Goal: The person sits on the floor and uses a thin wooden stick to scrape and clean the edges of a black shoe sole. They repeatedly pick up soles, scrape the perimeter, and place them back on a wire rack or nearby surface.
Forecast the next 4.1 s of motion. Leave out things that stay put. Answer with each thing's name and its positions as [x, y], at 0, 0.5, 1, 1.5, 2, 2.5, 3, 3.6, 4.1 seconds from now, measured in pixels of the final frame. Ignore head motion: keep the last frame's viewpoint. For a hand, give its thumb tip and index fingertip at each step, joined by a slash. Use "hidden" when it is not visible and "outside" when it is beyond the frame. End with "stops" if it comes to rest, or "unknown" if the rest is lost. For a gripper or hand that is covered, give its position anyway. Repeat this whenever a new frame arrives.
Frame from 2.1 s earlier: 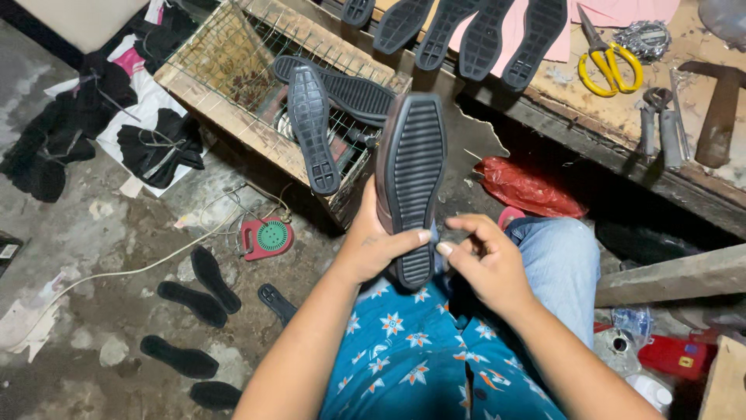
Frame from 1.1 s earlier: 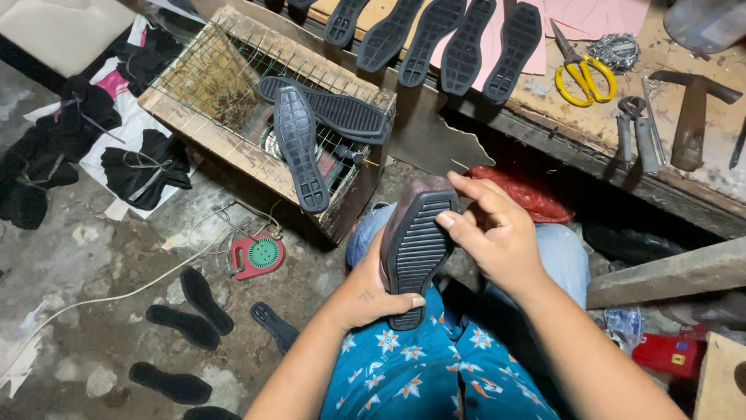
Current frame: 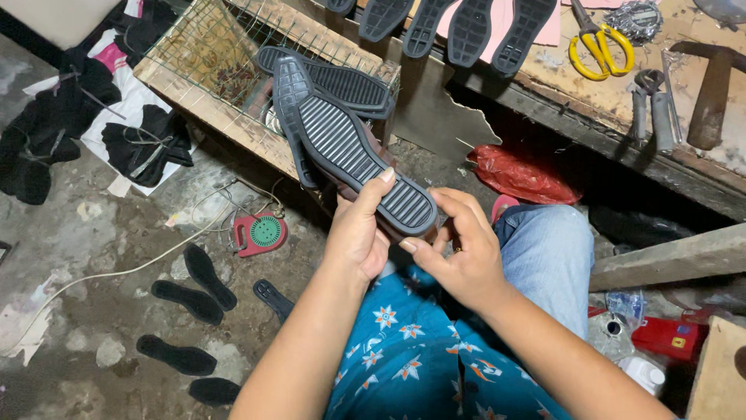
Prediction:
brown shoe with black ribbed sole: [362, 168] [374, 164] [363, 168] [363, 163] [373, 164] [367, 164] [402, 196] [405, 191] [380, 191]
thin wooden stick: hidden hidden hidden hidden [455, 237] hidden hidden hidden [468, 249]
left hand: [386, 176]/[378, 161] [402, 178]/[381, 163] [384, 211]/[386, 173] [393, 196]/[376, 160] [403, 181]/[378, 163] [401, 202]/[373, 161] [429, 248]/[413, 185] [433, 245]/[406, 178] [412, 245]/[398, 191]
right hand: [409, 244]/[433, 193] [418, 245]/[436, 208] [475, 230]/[454, 216] [468, 229]/[459, 221] [418, 251]/[442, 208] [464, 242]/[454, 213] [440, 236]/[437, 195] [460, 235]/[452, 202] [473, 262]/[466, 241]

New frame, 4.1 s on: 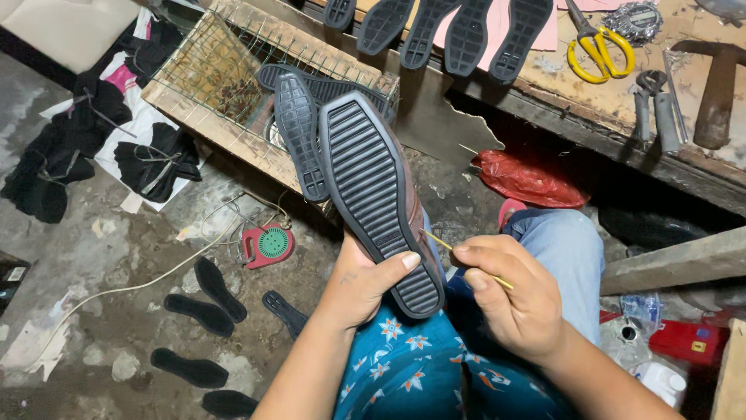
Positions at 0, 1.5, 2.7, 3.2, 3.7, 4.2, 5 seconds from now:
brown shoe with black ribbed sole: [380, 204] [370, 189] [379, 187] [379, 185] [367, 174] [370, 169] [389, 172]
thin wooden stick: [469, 260] [471, 258] [480, 245] [464, 256] [451, 262] [426, 259] [438, 249]
left hand: [413, 258]/[398, 203] [400, 229]/[382, 184] [399, 196]/[397, 184] [403, 194]/[393, 185] [401, 192]/[362, 178] [410, 197]/[358, 178] [429, 215]/[372, 183]
right hand: [475, 274]/[467, 253] [472, 262]/[463, 255] [473, 243]/[467, 243] [461, 255]/[455, 249] [444, 267]/[440, 255] [423, 273]/[418, 255] [441, 261]/[434, 243]

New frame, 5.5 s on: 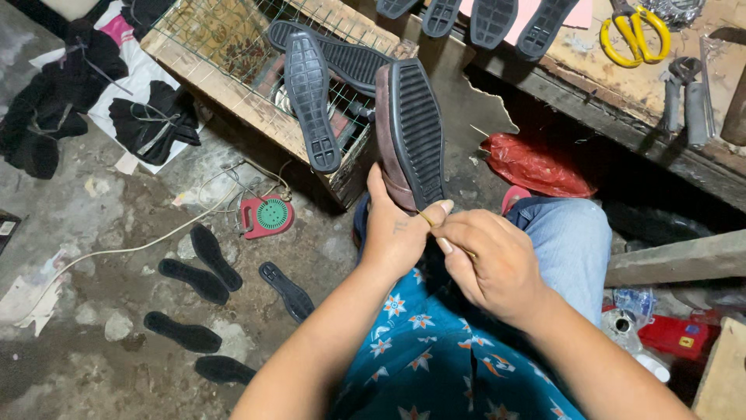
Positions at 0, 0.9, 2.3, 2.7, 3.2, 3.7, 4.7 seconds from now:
brown shoe with black ribbed sole: [411, 148] [410, 170] [421, 200] [422, 216] [422, 226] [425, 227] [438, 235]
thin wooden stick: [434, 226] [473, 227] [464, 192] [469, 219] hidden hidden [510, 228]
left hand: [446, 205]/[383, 159] [440, 215]/[415, 163] [430, 251]/[409, 179] [433, 240]/[419, 170] [443, 208]/[430, 158] [449, 209]/[441, 172] [469, 225]/[457, 184]
right hand: [444, 242]/[439, 229] [474, 236]/[469, 220] [435, 204]/[450, 150] [437, 232]/[448, 180] [428, 257]/[462, 191] [456, 251]/[482, 180] [509, 236]/[508, 220]

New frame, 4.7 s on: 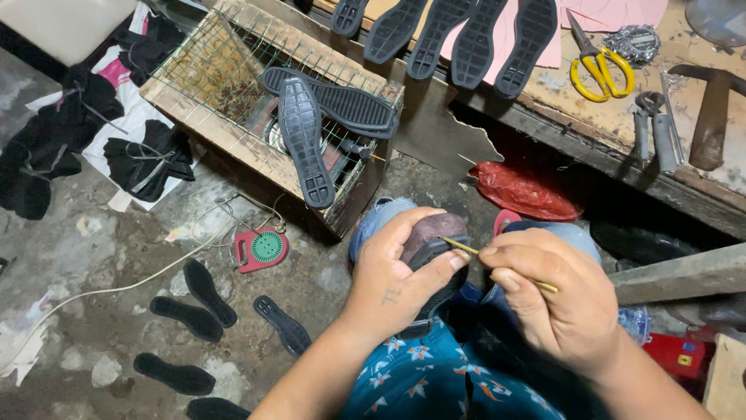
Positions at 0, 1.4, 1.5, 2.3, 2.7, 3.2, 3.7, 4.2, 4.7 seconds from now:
brown shoe with black ribbed sole: [431, 271] [390, 270] [387, 268] [364, 258] [367, 260] [359, 254] [356, 251] [359, 250] [423, 256]
thin wooden stick: [499, 264] [436, 265] [433, 267] [406, 264] [397, 251] [398, 260] [398, 267] [400, 273] [489, 188]
left hand: [461, 260]/[447, 221] [392, 244]/[378, 212] [389, 241]/[374, 210] [340, 220]/[335, 202] [344, 223]/[338, 203] [336, 214]/[333, 197] [329, 205]/[330, 190] [334, 204]/[334, 191] [442, 230]/[419, 177]
right hand: [499, 271]/[496, 256] [432, 286]/[432, 261] [430, 289]/[429, 265] [418, 308]/[414, 281] [413, 296]/[409, 269] [410, 303]/[406, 281] [410, 309]/[406, 285] [414, 313]/[406, 288] [460, 230]/[464, 169]

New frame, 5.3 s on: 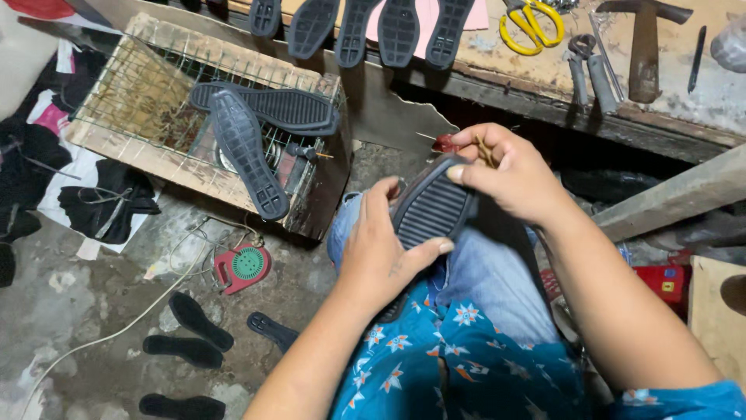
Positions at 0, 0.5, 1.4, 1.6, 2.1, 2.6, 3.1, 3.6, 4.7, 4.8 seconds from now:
brown shoe with black ribbed sole: [422, 228] [438, 217] [440, 220] [441, 222] [449, 241] [448, 242] [440, 241] [436, 241] [451, 246] [450, 247]
thin wooden stick: [485, 152] [515, 190] [523, 199] [525, 202] [533, 217] [535, 223] [469, 248] [461, 250] [529, 227] [530, 229]
left hand: [445, 253]/[391, 184] [391, 258]/[382, 197] [392, 251]/[388, 216] [396, 258]/[393, 223] [411, 263]/[404, 227] [447, 257]/[404, 217] [444, 256]/[407, 217] [441, 257]/[408, 219] [443, 260]/[415, 221] [445, 262]/[429, 224]
right hand: [457, 174]/[454, 147] [499, 197]/[502, 207] [503, 204]/[497, 202] [506, 209]/[500, 198] [508, 235]/[507, 199] [508, 238]/[507, 203] [475, 257]/[469, 245] [460, 257]/[454, 247] [504, 241]/[511, 209] [501, 243]/[507, 215]

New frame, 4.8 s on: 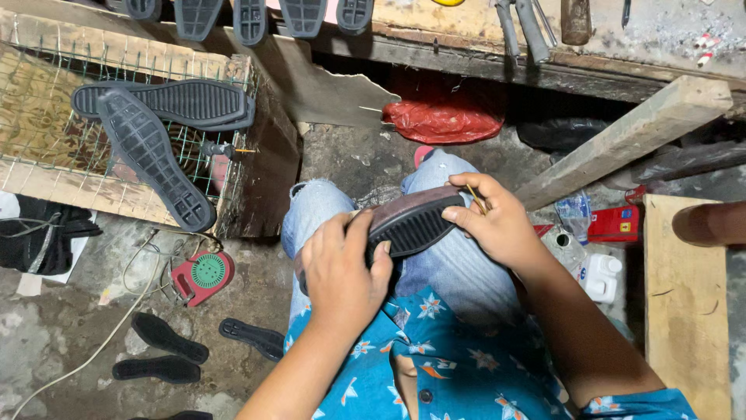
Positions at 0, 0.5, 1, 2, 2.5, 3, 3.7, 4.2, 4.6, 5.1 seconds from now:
brown shoe with black ribbed sole: [394, 231] [387, 234] [388, 232] [389, 233] [380, 233] [337, 246] stops
thin wooden stick: [477, 198] [489, 199] [446, 216] [516, 219] [458, 214] [445, 223] [418, 239] [430, 240] [429, 245] [438, 242]
left hand: [387, 250]/[364, 213] [428, 224]/[394, 200] [424, 226]/[394, 202] [425, 222]/[393, 205] [384, 240]/[358, 211] [395, 248]/[363, 207] [396, 244]/[370, 213] [399, 245]/[370, 213] [400, 248]/[374, 217] [397, 245]/[366, 215]
right hand: [449, 217]/[452, 186] [463, 206]/[462, 191] [445, 222]/[437, 212] [508, 212]/[496, 214] [433, 232]/[429, 192] [442, 215]/[431, 180] [410, 244]/[399, 233] [422, 238]/[410, 230] [419, 245]/[410, 238] [427, 241]/[419, 231]

